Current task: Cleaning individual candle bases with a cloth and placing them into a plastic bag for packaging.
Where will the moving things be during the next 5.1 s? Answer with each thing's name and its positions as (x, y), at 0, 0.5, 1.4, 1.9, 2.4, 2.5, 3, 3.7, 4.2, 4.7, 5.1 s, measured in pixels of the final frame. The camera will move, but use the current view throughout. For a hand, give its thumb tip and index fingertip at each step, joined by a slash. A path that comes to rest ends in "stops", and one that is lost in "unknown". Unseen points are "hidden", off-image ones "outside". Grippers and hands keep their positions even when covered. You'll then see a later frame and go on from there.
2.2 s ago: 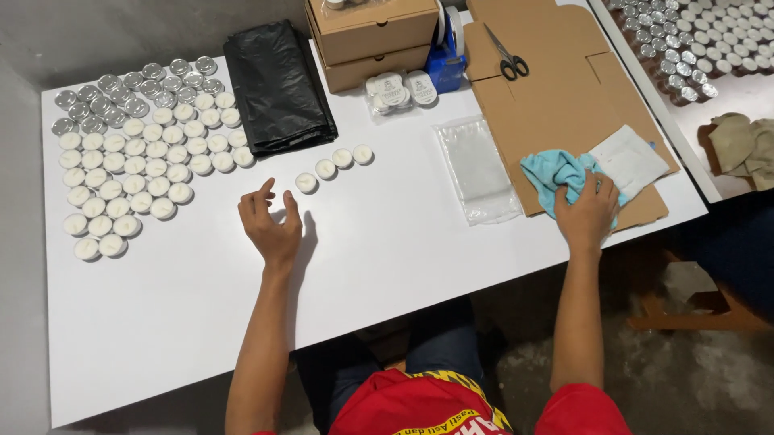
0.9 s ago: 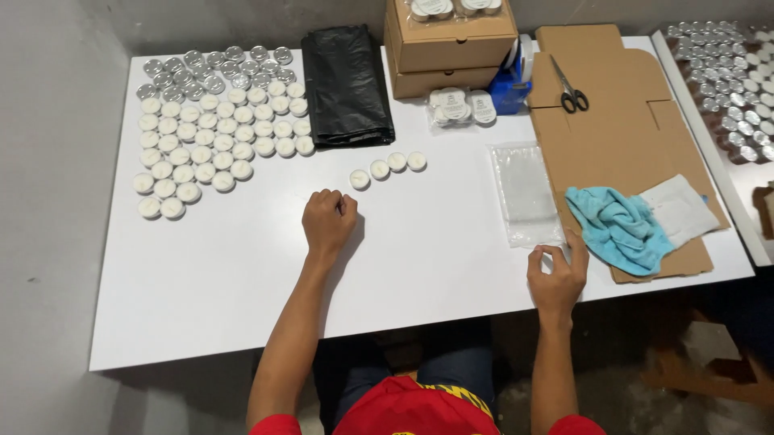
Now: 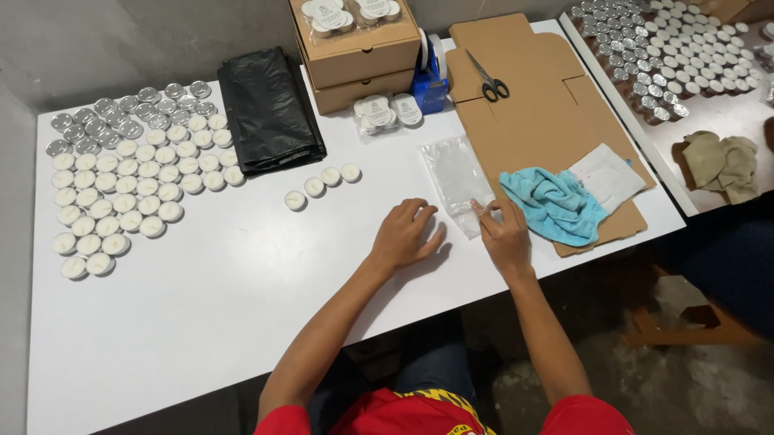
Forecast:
clear plastic bag: (458, 184) (457, 178) (500, 235) (377, 218) (329, 229) (327, 225) (321, 212) (320, 217) (315, 217) (323, 221) (324, 223)
left hand: (442, 229)/(434, 211) (468, 229)/(462, 191) (467, 250)/(461, 194) (359, 228)/(367, 212) (290, 229)/(280, 193) (275, 229)/(245, 185) (286, 210)/(285, 190) (293, 216)/(296, 207) (288, 215)/(289, 203) (297, 219)/(301, 206) (302, 223)/(308, 213)
right hand: (479, 209)/(478, 216) (474, 208)/(478, 211) (553, 226)/(548, 229) (406, 199)/(397, 195) (342, 195)/(343, 168) (343, 188)/(349, 168) (335, 197)/(345, 190) (333, 199)/(343, 199) (336, 194)/(330, 194) (337, 211)/(334, 207) (337, 206)/(335, 202)

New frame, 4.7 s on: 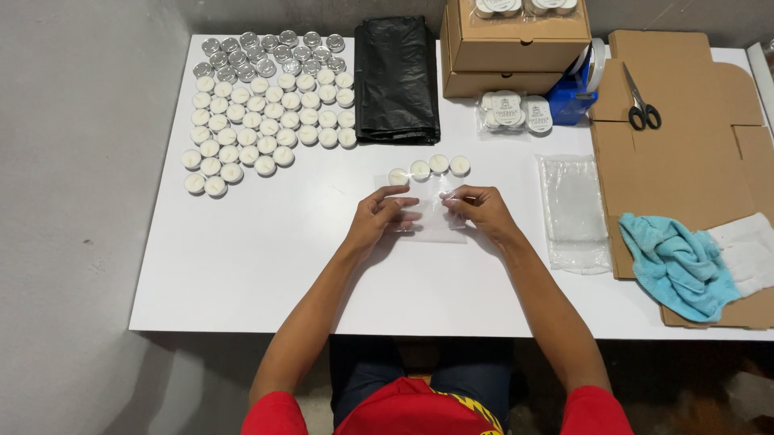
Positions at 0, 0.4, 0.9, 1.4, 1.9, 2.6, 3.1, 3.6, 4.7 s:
white tealight candle: (460, 166) (460, 166) (460, 166) (459, 184) (455, 190) (430, 203) (426, 197) (420, 193) (407, 195)
left hand: (403, 200)/(409, 188) (407, 206)/(414, 197) (405, 202)/(409, 199) (397, 197)/(402, 192) (398, 199)/(407, 187) (414, 215)/(422, 198) (414, 216)/(419, 190) (415, 214)/(419, 196) (401, 198)/(416, 195)
right hand: (444, 204)/(442, 198) (445, 199)/(441, 193) (458, 179)/(471, 157) (451, 197)/(464, 176) (452, 205)/(457, 177) (444, 211)/(439, 189) (452, 209)/(441, 205) (457, 208)/(435, 198) (455, 216)/(428, 201)

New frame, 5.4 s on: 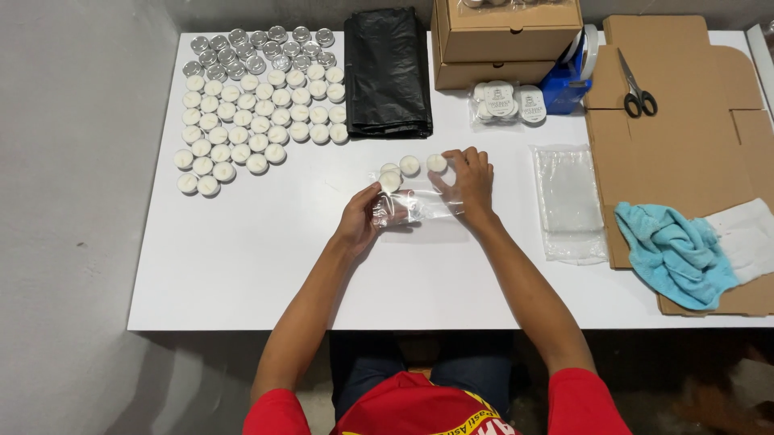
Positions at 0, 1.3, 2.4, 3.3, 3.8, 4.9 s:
clear plastic bag: (418, 203) (430, 203) (432, 209) (432, 210) (394, 188) (408, 189)
white tealight candle: (389, 181) (404, 190) (406, 194) (410, 196) (366, 172) (377, 179)
white tealight candle: (437, 163) (429, 200) (413, 215) (408, 218) (372, 194) (380, 200)
white tealight candle: (410, 166) (410, 166) (410, 166) (410, 166) (410, 166) (448, 163)
left hand: (382, 182)/(402, 183) (392, 192)/(406, 188) (397, 193)/(413, 189) (397, 196)/(413, 191) (355, 173)/(372, 166) (365, 177)/(382, 169)
right hand: (431, 175)/(446, 161) (440, 212)/(435, 185) (433, 219)/(431, 213) (440, 215)/(423, 214) (434, 180)/(434, 165) (442, 177)/(449, 153)

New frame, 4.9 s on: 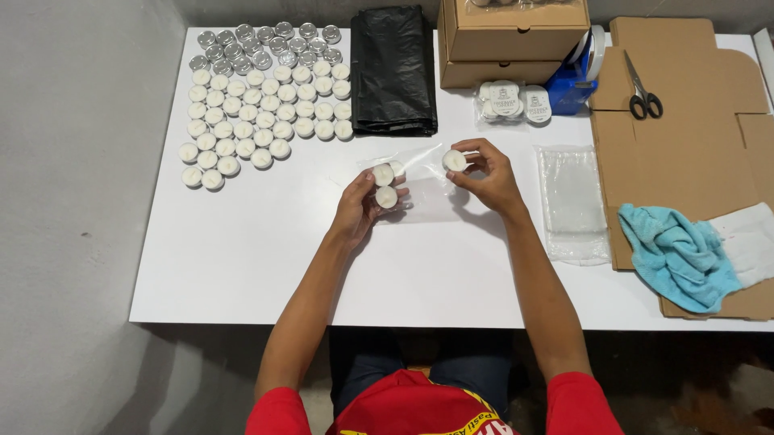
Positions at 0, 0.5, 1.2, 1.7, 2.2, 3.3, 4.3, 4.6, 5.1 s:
clear plastic bag: (414, 186) (424, 198) (425, 199) (423, 199) (389, 179) (401, 180) (413, 181) (419, 184) (416, 187)
white tealight candle: (382, 175) (397, 184) (399, 187) (396, 186) (358, 166) (369, 171) (385, 175) stops
white tealight candle: (386, 197) (400, 207) (401, 209) (398, 209) (365, 187) (374, 193) (388, 197) stops
white tealight candle: (455, 161) (432, 187) (421, 186) (420, 185) (378, 160) (391, 167) (406, 173) stops
white tealight candle: (394, 169) (394, 169) (394, 169) (394, 169) (394, 169) (441, 165) (426, 187) (425, 190) (419, 191)
left hand: (371, 174)/(387, 165) (385, 180)/(405, 174) (394, 184)/(411, 178) (394, 183)/(409, 178) (348, 161)/(368, 154) (359, 164)/(381, 157) (376, 170)/(397, 164) stops
right hand: (448, 175)/(455, 151) (435, 207)/(428, 177) (431, 200)/(429, 178) (433, 198)/(430, 174) (447, 166)/(445, 163) (439, 181)/(442, 154) (441, 195)/(440, 179) (436, 192)/(436, 182) (437, 188)/(434, 181)

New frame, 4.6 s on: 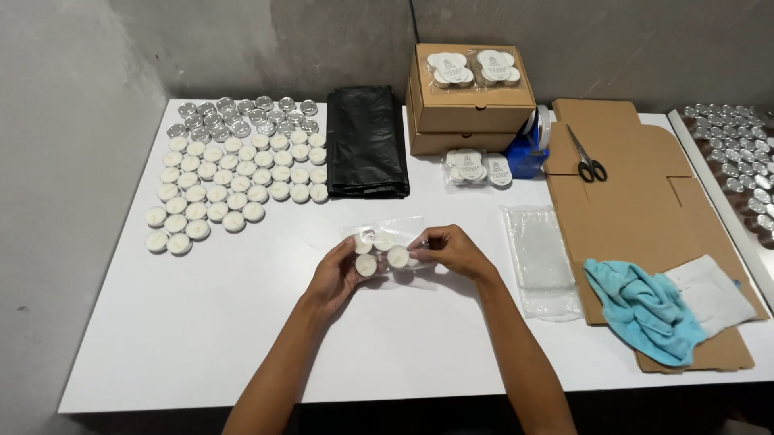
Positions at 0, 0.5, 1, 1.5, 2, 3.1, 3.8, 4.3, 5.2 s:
clear plastic bag: (392, 251) (389, 254) (391, 250) (389, 248) (389, 232) (410, 239) stops
white tealight candle: (362, 244) (361, 245) (360, 245) (358, 241) (368, 248) (398, 258) stops
white tealight candle: (365, 265) (366, 266) (366, 266) (365, 262) (386, 259) (419, 257) stops
white tealight candle: (383, 240) (382, 238) (379, 236) (376, 230) (383, 231) (400, 239) stops
white tealight candle: (398, 257) (392, 258) (387, 259) (386, 254) (401, 245) (421, 239) stops
round printed paper label: (498, 170) (498, 170) (498, 170) (498, 170) (498, 170) (498, 170) (498, 170) (502, 169) (427, 185)
left hand: (353, 238)/(373, 232) (351, 238)/(372, 232) (347, 238)/(367, 228) (343, 237)/(363, 225) (355, 251)/(367, 232) (390, 227)/(403, 219) stops
right hand: (409, 258)/(409, 249) (410, 255)/(406, 248) (428, 229)/(405, 244) (433, 228)/(426, 230) (413, 229)/(426, 207) (427, 221)/(421, 216) (505, 186)/(501, 182) (506, 179)/(515, 180) (436, 181)/(426, 166)

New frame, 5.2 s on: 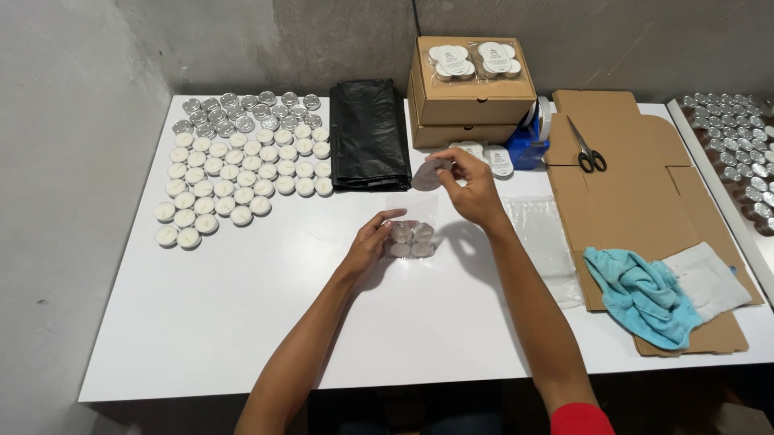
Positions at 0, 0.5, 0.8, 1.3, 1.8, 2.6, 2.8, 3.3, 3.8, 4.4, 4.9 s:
round printed paper label: (431, 174) (411, 208) (415, 219) (412, 232) (412, 237) (411, 239) (410, 239) (409, 240) (412, 238) (421, 236) (423, 235)
left hand: (391, 220)/(408, 209) (400, 244)/(407, 213) (400, 244)/(407, 212) (400, 244)/(408, 216) (397, 243)/(405, 215) (398, 244)/(406, 215) (396, 245)/(405, 216) (396, 245)/(405, 215) (399, 230)/(406, 210) (402, 226)/(404, 222) (400, 230)/(399, 223)
right hand: (439, 171)/(428, 156) (421, 193)/(411, 187) (420, 198)/(414, 201) (423, 212)/(417, 212) (414, 215)/(420, 219) (407, 223)/(418, 226) (407, 225)/(414, 226) (404, 223)/(420, 224) (422, 228)/(425, 215) (437, 222)/(434, 219) (442, 224)/(441, 224)

